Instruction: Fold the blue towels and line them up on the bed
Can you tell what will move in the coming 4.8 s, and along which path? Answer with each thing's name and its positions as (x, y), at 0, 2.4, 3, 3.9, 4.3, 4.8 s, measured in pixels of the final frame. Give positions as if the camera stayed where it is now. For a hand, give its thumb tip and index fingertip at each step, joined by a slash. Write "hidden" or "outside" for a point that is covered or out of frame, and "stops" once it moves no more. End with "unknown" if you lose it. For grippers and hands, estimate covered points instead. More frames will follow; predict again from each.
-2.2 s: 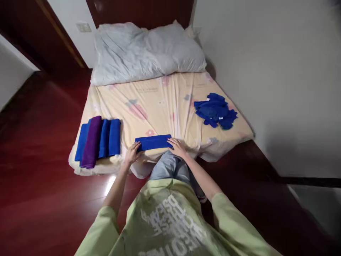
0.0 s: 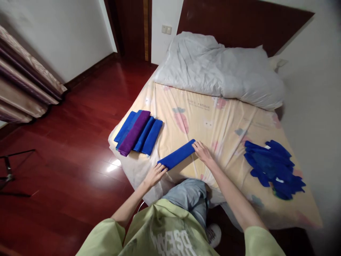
blue towel: (177, 155) (156, 135) stops
blue towel: (273, 169) (273, 169) (281, 164) (256, 183) (233, 219) (220, 206)
left hand: (163, 172)/(168, 170) (190, 215)/(194, 202) (187, 198)/(197, 189) (194, 200)/(196, 191) (210, 204)/(213, 202) (229, 224)/(239, 221)
right hand: (197, 149)/(191, 147) (248, 235)/(242, 220) (277, 176)/(280, 172) (293, 195)/(294, 187) (283, 230)/(286, 227) (260, 243)/(265, 251)

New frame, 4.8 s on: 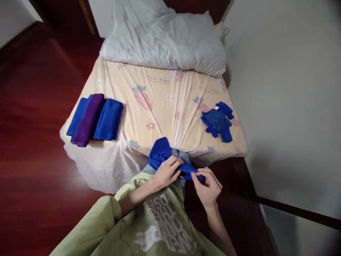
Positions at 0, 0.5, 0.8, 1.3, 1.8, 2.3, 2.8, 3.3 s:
blue towel: (169, 159) (185, 170) (189, 169) (168, 164) (167, 162) (172, 162) (184, 144) (189, 141)
left hand: (178, 169)/(184, 165) (139, 153)/(147, 147) (119, 141)/(122, 139) (106, 144)/(107, 142) (98, 139)/(98, 135) (92, 126)/(93, 122) (96, 110)/(99, 105) (100, 109)/(97, 103)
right hand: (193, 172)/(195, 175) (219, 190)/(217, 187) (228, 187)/(227, 185) (204, 182)/(202, 178) (214, 173)/(214, 170) (217, 175)/(216, 173) (240, 155)/(238, 153) (255, 151)/(252, 150)

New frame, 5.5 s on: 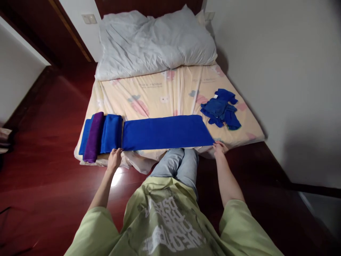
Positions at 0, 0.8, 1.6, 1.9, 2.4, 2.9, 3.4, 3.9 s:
left hand: (121, 151)/(123, 150) (143, 137)/(143, 131) (149, 136)/(147, 128) (149, 136)/(147, 128) (143, 132)/(144, 128) (127, 124)/(128, 124) (130, 116)/(129, 113) (137, 144)/(134, 137)

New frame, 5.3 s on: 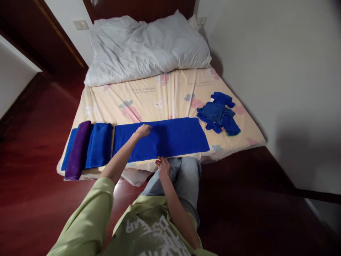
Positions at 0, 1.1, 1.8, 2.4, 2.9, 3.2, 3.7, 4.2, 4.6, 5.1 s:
blue towel: (160, 139) (160, 138) (164, 113) (153, 129) (150, 154) (140, 126) (142, 131) (147, 142) stops
left hand: (148, 130)/(152, 129) (159, 116)/(159, 114) (115, 73)/(114, 67) (89, 92)/(87, 85) (103, 127)/(102, 121) (99, 103)/(94, 94) (119, 151)/(117, 144) (128, 163)/(127, 160) (128, 164)/(127, 164) (128, 165)/(127, 164)
right hand: (161, 156)/(161, 158) (165, 156)/(163, 159) (225, 104)/(225, 101) (225, 109)/(228, 103) (204, 127)/(207, 122) (180, 98)/(186, 97) (168, 144)/(171, 143) (169, 157)/(170, 156) (170, 159)/(171, 159) (172, 160)/(173, 159)

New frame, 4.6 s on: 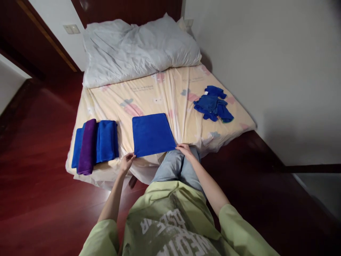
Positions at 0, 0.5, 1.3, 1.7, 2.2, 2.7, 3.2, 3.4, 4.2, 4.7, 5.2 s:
left hand: (137, 155)/(135, 156) (136, 156)/(135, 156) (136, 141)/(134, 139) (144, 149)/(142, 141) (144, 149)/(141, 141) (145, 151)/(141, 142) (142, 158)/(141, 148) (141, 157)/(141, 148) (137, 149)/(140, 147) stops
right hand: (176, 147)/(176, 147) (177, 147)/(178, 146) (170, 127)/(170, 124) (158, 122)/(160, 116) (159, 123)/(160, 116) (171, 140)/(171, 132) (173, 151)/(170, 143) (172, 151)/(167, 144) (174, 150)/(169, 144) (178, 147)/(171, 140) (175, 141)/(170, 139)

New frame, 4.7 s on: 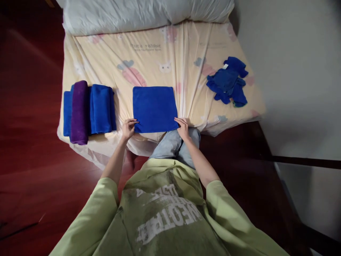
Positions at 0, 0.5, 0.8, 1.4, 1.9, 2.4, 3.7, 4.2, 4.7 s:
left hand: (136, 124)/(139, 122) (135, 123)/(138, 121) (135, 123)/(137, 121) (131, 115)/(133, 118) (136, 118)/(134, 118) (135, 119)/(134, 120) (136, 120)/(133, 116) (138, 122)/(136, 119) (135, 117)/(133, 119)
right hand: (180, 126)/(173, 118) (178, 120)/(172, 118) (178, 119)/(174, 118) (176, 113)/(178, 117) (177, 113)/(178, 115) (176, 115)/(178, 115) stops

